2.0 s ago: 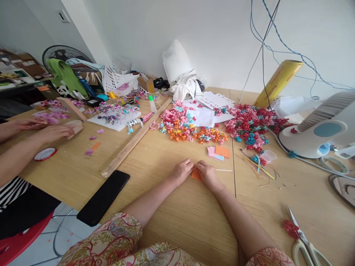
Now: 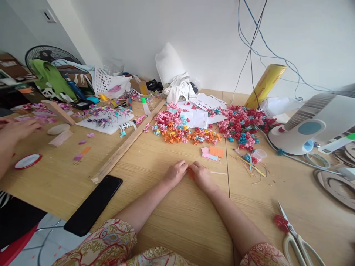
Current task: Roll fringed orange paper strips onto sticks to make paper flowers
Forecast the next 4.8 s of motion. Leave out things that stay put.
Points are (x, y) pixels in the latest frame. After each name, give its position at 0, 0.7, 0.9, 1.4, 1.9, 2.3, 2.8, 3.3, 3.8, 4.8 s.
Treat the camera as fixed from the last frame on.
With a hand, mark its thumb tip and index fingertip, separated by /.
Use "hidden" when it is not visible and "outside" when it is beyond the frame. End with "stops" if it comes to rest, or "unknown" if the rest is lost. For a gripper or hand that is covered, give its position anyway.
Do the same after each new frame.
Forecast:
left hand: (187, 168)/(186, 170) (188, 168)/(187, 170) (188, 168)/(187, 170) (188, 168)/(186, 169) (187, 168)/(186, 170) (188, 168)/(187, 170) (188, 168)/(188, 169) (188, 168)/(189, 169) (189, 168)/(194, 162) (184, 166)/(191, 164)
right hand: (192, 170)/(188, 168) (194, 171)/(188, 169) (193, 171)/(190, 172) (192, 169)/(190, 169) (193, 170)/(190, 171) (194, 170)/(191, 172) (194, 169)/(190, 169) (194, 169)/(191, 170) (194, 168)/(191, 168) (201, 171)/(199, 173)

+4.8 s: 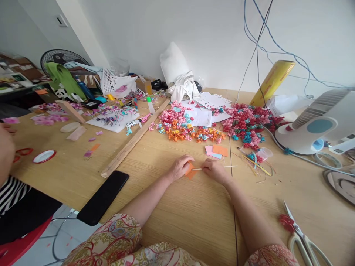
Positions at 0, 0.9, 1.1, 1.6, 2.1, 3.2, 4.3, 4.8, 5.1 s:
orange fringed paper strip: (190, 170) (194, 173) (194, 173) (194, 172) (195, 171) (195, 174) (197, 168) stops
thin pale stick: (216, 168) (216, 167) (216, 167) (215, 168) (216, 167) (216, 168) (224, 170) stops
left hand: (188, 164)/(195, 162) (184, 179)/(189, 173) (187, 176)/(189, 175) (187, 176)/(187, 176) (187, 176)/(190, 172) (188, 171)/(191, 171) (195, 168)/(195, 168) stops

